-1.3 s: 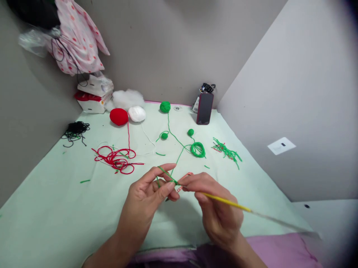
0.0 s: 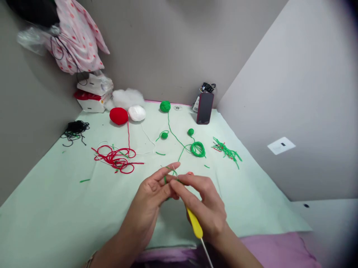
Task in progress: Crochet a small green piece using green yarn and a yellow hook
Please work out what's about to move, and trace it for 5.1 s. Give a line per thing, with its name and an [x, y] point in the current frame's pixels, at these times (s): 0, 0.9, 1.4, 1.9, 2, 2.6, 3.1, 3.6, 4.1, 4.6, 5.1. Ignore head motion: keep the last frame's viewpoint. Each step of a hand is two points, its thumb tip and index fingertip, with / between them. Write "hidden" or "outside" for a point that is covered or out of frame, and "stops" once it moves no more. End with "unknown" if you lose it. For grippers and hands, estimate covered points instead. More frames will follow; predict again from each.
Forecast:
yellow crochet hook: [194, 223] [212, 168] [212, 177] [220, 185] [226, 180] [223, 183] [221, 187] [215, 182] [215, 172] [221, 212] [207, 231]
small green crochet piece: [174, 180] [174, 192] [180, 187] [177, 189] [175, 188] [175, 190] [177, 190] [178, 187] [178, 188] [173, 185] [175, 190]
left hand: [180, 177]/[179, 164] [178, 185]/[182, 166] [183, 182]/[179, 166] [180, 180]/[179, 169] [178, 178]/[177, 172] [177, 180]/[173, 183] [178, 181]/[175, 185] [181, 182]/[175, 164] [176, 181]/[176, 169] [174, 183]/[174, 173] [179, 180]/[179, 165]
right hand: [184, 189]/[172, 185] [202, 170]/[194, 178] [194, 178]/[184, 179] [199, 176]/[191, 175] [205, 174]/[197, 174] [198, 180]/[189, 180] [196, 182]/[186, 183] [194, 180]/[185, 181] [204, 172]/[192, 178] [193, 194]/[180, 194] [183, 197]/[173, 192]

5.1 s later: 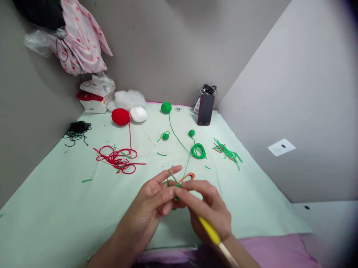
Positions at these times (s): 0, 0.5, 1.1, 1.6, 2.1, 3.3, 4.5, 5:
yellow crochet hook: [209, 230] [226, 186] [197, 228] [216, 182] [215, 175] [225, 183] [221, 217] [212, 248]
small green crochet piece: [177, 191] [172, 185] [177, 183] [179, 185] [178, 187] [175, 187] [173, 184] [175, 182]
left hand: [181, 180]/[181, 165] [174, 180]/[172, 164] [182, 179]/[179, 165] [181, 183]/[177, 166] [180, 182]/[178, 167] [176, 181]/[176, 179] [174, 182]/[171, 168] [176, 182]/[170, 164]
right hand: [185, 197]/[176, 192] [203, 183]/[194, 183] [182, 193]/[174, 186] [193, 179]/[186, 181] [200, 174]/[190, 177] [203, 178]/[194, 179] [189, 197]/[177, 194] [186, 202]/[173, 199]

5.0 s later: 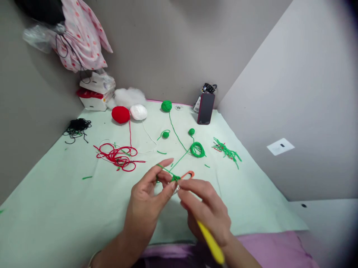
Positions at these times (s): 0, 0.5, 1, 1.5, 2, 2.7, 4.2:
yellow crochet hook: [211, 242] [219, 191] [224, 193] [223, 196] [209, 234] [210, 227] [209, 171]
small green crochet piece: [175, 179] [174, 181] [172, 181] [173, 181] [171, 178] [173, 185] [177, 191]
left hand: [176, 179]/[170, 161] [175, 178]/[169, 160] [174, 179]/[169, 162] [174, 180]/[171, 164] [172, 178]/[166, 166] [177, 179]/[177, 162] [182, 186]/[182, 166]
right hand: [186, 199]/[173, 195] [194, 185]/[184, 185] [196, 185]/[187, 186] [195, 188]/[184, 188] [184, 198]/[172, 193] [186, 197]/[175, 189] [198, 173]/[191, 180]

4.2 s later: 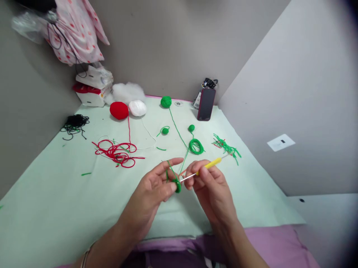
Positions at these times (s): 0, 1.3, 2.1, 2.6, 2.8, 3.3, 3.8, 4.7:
yellow crochet hook: [210, 165] [212, 174] [220, 167] [225, 162] [223, 163] [222, 169] [220, 168] [203, 236]
small green crochet piece: [177, 185] [178, 177] [230, 182] [210, 183] [206, 183] [192, 176] [181, 172] [178, 174]
loose coil of green yarn: [196, 147] [196, 147] [196, 146] [166, 139] stops
left hand: [182, 180]/[183, 161] [181, 176]/[176, 159] [122, 138]/[124, 146] unknown
right hand: [199, 167]/[192, 175] [190, 170]/[184, 170] [233, 162]/[226, 166] [218, 166]/[211, 170] [209, 165]/[202, 169] [203, 165]/[199, 166] [203, 165]/[197, 167] [187, 188]/[172, 189]

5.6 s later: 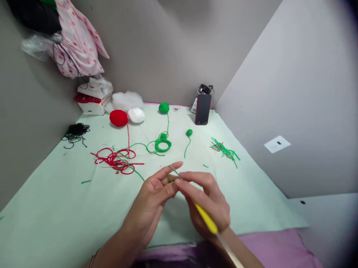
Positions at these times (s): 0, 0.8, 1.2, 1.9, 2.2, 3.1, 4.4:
yellow crochet hook: [206, 218] [213, 172] [219, 173] [216, 207] [215, 182] [217, 174] [201, 219]
left hand: [182, 176]/[179, 162] [180, 176]/[179, 165] [176, 177]/[176, 168] [177, 176]/[177, 162] [181, 179]/[176, 163] [176, 179]/[176, 167] [179, 175]/[178, 162]
right hand: [187, 186]/[178, 182] [196, 172]/[188, 174] [200, 174]/[191, 177] [188, 188]/[180, 184] [188, 180]/[180, 178] [198, 173]/[189, 177] [186, 187]/[175, 183]

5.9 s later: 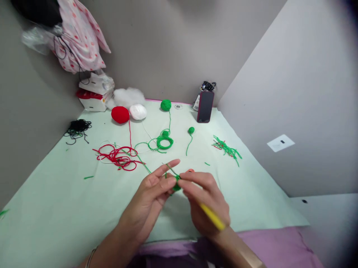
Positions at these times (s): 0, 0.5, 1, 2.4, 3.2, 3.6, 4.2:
yellow crochet hook: [213, 217] [196, 220] [213, 173] [199, 213] [224, 181] [216, 209] [226, 179]
right hand: [190, 187]/[178, 184] [185, 184]/[174, 180] [192, 172]/[186, 173] [186, 182]/[175, 177] [200, 178]/[188, 177] [192, 185]/[180, 180] [203, 177]/[195, 178]

